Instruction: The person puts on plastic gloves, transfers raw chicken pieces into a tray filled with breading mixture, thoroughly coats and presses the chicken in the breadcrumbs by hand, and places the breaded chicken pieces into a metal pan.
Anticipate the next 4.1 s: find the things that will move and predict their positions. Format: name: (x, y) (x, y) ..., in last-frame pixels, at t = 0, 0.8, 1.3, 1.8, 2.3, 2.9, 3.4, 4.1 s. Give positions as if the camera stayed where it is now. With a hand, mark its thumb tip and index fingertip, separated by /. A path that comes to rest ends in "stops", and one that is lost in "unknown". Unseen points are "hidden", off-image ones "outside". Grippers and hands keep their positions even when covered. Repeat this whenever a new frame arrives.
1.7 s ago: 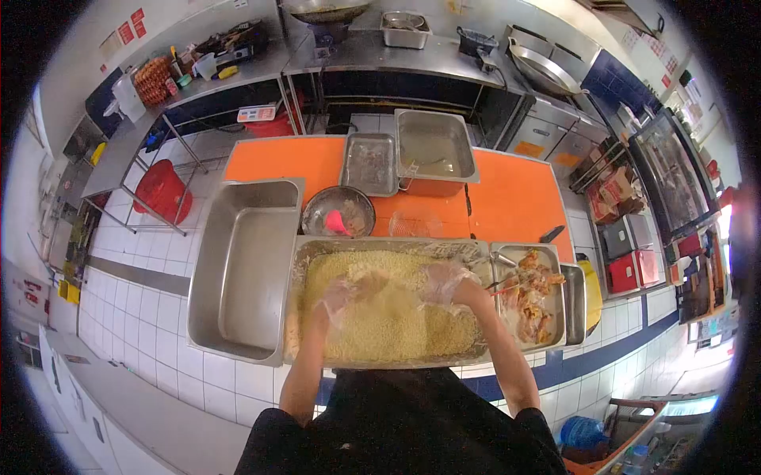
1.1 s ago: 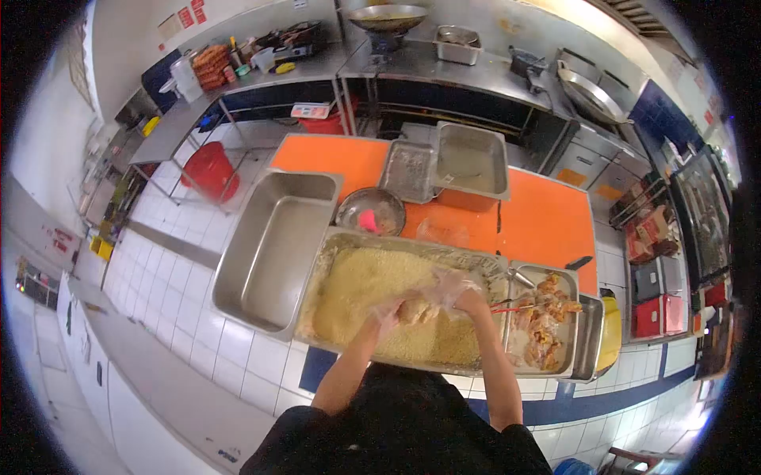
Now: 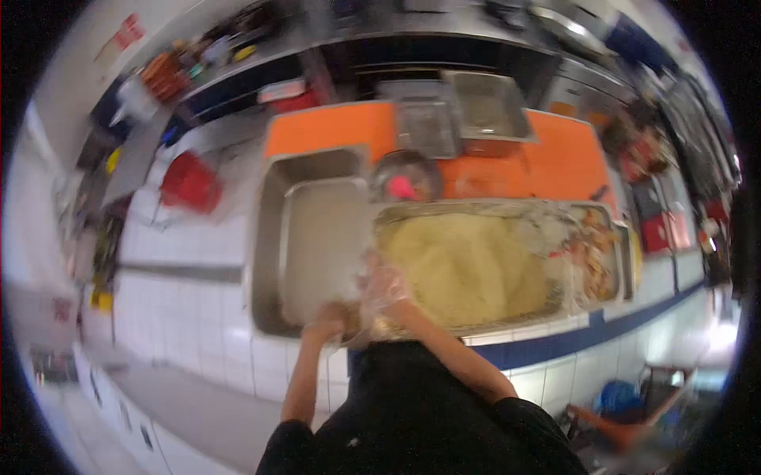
red-handled metal tongs: (568, 251) (562, 242) (550, 252) (595, 234) (593, 216) (593, 255) (603, 230) (594, 214)
chicken piece: (345, 317) (368, 329) hidden hidden hidden hidden hidden hidden
long chicken piece: hidden hidden hidden hidden hidden hidden (632, 256) (607, 262)
left hand: (347, 320)/(342, 315) (502, 263)/(493, 259) (585, 258)/(579, 243) (632, 232)/(624, 231) (629, 212)/(617, 215) (623, 257)/(623, 256) (639, 228)/(631, 229) (630, 211)/(613, 217)
right hand: (359, 280)/(364, 253) (567, 259)/(567, 258) (584, 270)/(585, 255) (641, 284)/(641, 282) (638, 272)/(637, 271) stops

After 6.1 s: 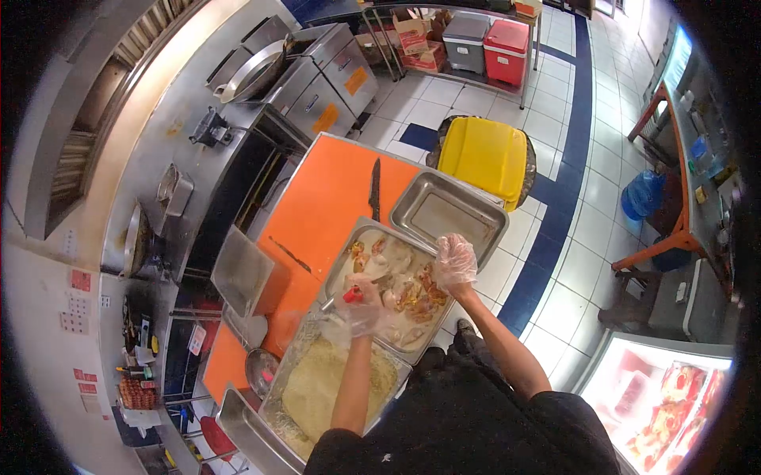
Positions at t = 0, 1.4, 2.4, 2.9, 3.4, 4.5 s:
red-handled metal tongs: (363, 293) (350, 269) (322, 431) (370, 290) (325, 278) (348, 273)
long chicken piece: (392, 285) (399, 258) (321, 396) hidden hidden hidden
left hand: (357, 284)/(361, 285) (344, 254)/(343, 262) (311, 428)/(306, 427) (362, 277)/(359, 283) (308, 271)/(314, 271) (359, 249)/(364, 253)

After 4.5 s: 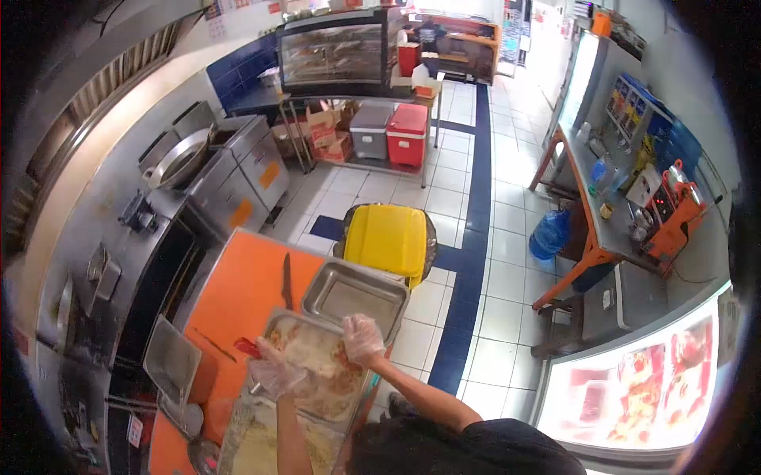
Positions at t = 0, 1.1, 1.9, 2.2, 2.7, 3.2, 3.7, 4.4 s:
red-handled metal tongs: (266, 359) (299, 401) (265, 360) (273, 356) (274, 365) (273, 336) (280, 365) (271, 360)
left hand: (273, 337)/(279, 340) (292, 386)/(293, 390) (241, 356)/(244, 341) (248, 364)/(249, 346) (262, 353)/(258, 352) (266, 319)/(275, 335) (259, 368)/(262, 359) (245, 365)/(247, 359)

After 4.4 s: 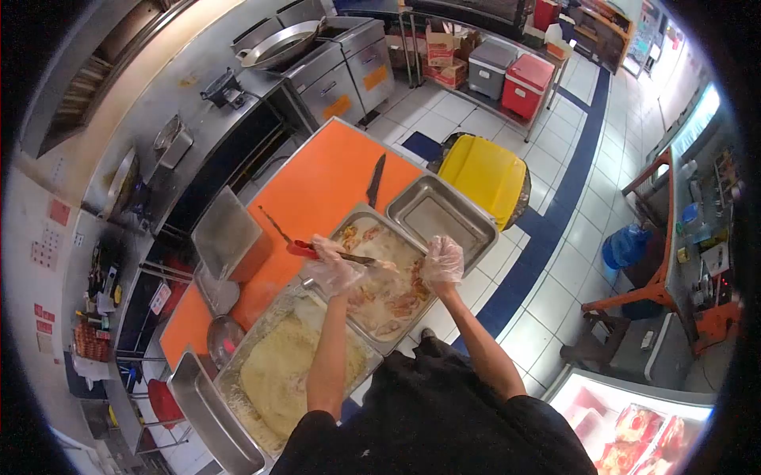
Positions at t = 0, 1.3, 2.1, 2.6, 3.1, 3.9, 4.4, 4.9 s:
red-handled metal tongs: (333, 254) (265, 404) (325, 277) (324, 288) stops
long chicken piece: (297, 382) (297, 382) (297, 382) (297, 382) hidden hidden hidden (287, 364)
rounded chicken piece: (384, 271) (277, 394) (281, 388) (281, 388) hidden hidden hidden (270, 374)
left hand: (306, 252)/(313, 246) (248, 403)/(254, 403) (280, 300)/(271, 298) (277, 420)/(282, 425) (273, 386)/(265, 381) (281, 374)/(283, 377) (278, 374)/(274, 371) (273, 370)/(270, 367)
right hand: (436, 239)/(436, 247) (438, 247)/(437, 256) (379, 311)/(386, 307) (337, 357)/(338, 348) (309, 353)/(304, 347) (298, 385)/(302, 380) (295, 378)/(300, 369) (285, 369)/(292, 362)

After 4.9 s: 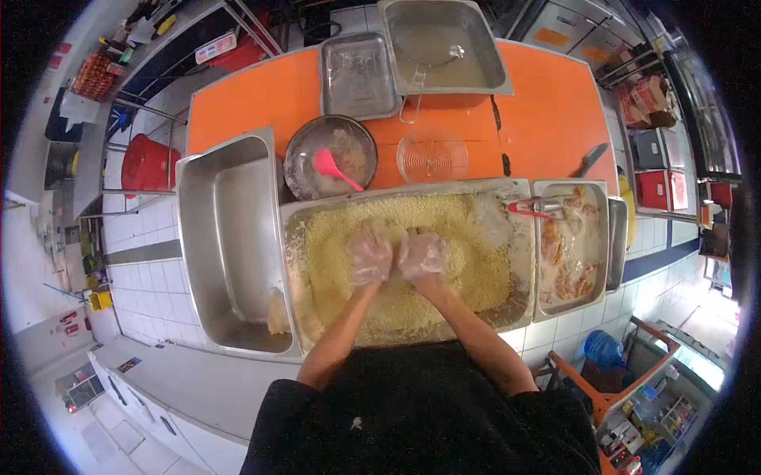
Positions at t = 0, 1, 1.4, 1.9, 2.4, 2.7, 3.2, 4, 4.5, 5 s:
long chicken piece: (416, 241) (452, 240) hidden hidden hidden hidden hidden hidden (445, 256) (435, 284)
rounded chicken piece: (373, 234) (374, 236) hidden hidden hidden hidden hidden hidden (370, 264) (404, 246)
left hand: (384, 232)/(374, 222) (379, 256)/(365, 225) (369, 296)/(358, 290) (376, 226)/(358, 223) (410, 244)/(395, 229) (383, 231)/(370, 217) (369, 224)/(356, 214) (369, 256)/(357, 249) (377, 272)/(367, 261) (387, 245)/(398, 227)
right hand: (404, 243)/(412, 237) (434, 259)/(445, 237) (431, 298)/(445, 283) (423, 223)/(434, 209) (416, 244)/(420, 233) (408, 236)/(414, 222) (403, 228)/(407, 211) (420, 243)/(424, 237) (436, 257)/(441, 245) (436, 302)/(431, 262)

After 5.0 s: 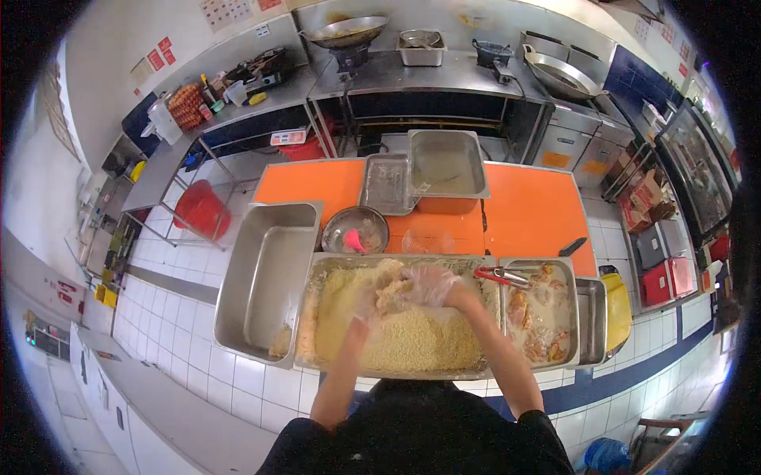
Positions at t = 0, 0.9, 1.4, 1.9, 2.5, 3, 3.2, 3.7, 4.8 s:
red-handled metal tongs: (503, 277) (503, 277) (503, 277) (503, 277) (479, 289) (547, 284) (554, 282) (553, 274) (530, 309)
long chicken piece: (401, 291) (271, 319) (272, 326) hidden hidden hidden hidden hidden hidden
rounded chicken piece: (388, 278) (276, 313) (277, 316) hidden hidden hidden hidden hidden hidden
floury chicken piece: hidden hidden hidden hidden hidden (568, 302) (561, 312) (573, 311) (565, 320)
left hand: (378, 279)/(388, 274) (283, 327)/(282, 307) (347, 299)/(352, 295) (400, 305)/(391, 304) (499, 283)/(490, 272) (564, 271)/(564, 275) (582, 278)/(571, 278) (579, 262)/(571, 265) (550, 308)/(544, 313)
right hand: (398, 299)/(401, 281) (352, 302)/(356, 299) (362, 299)/(350, 297) (504, 295)/(507, 290) (520, 307)/(522, 299) (577, 327)/(578, 327) (576, 328)/(578, 329) (575, 333)/(578, 333) (579, 336)/(578, 335)

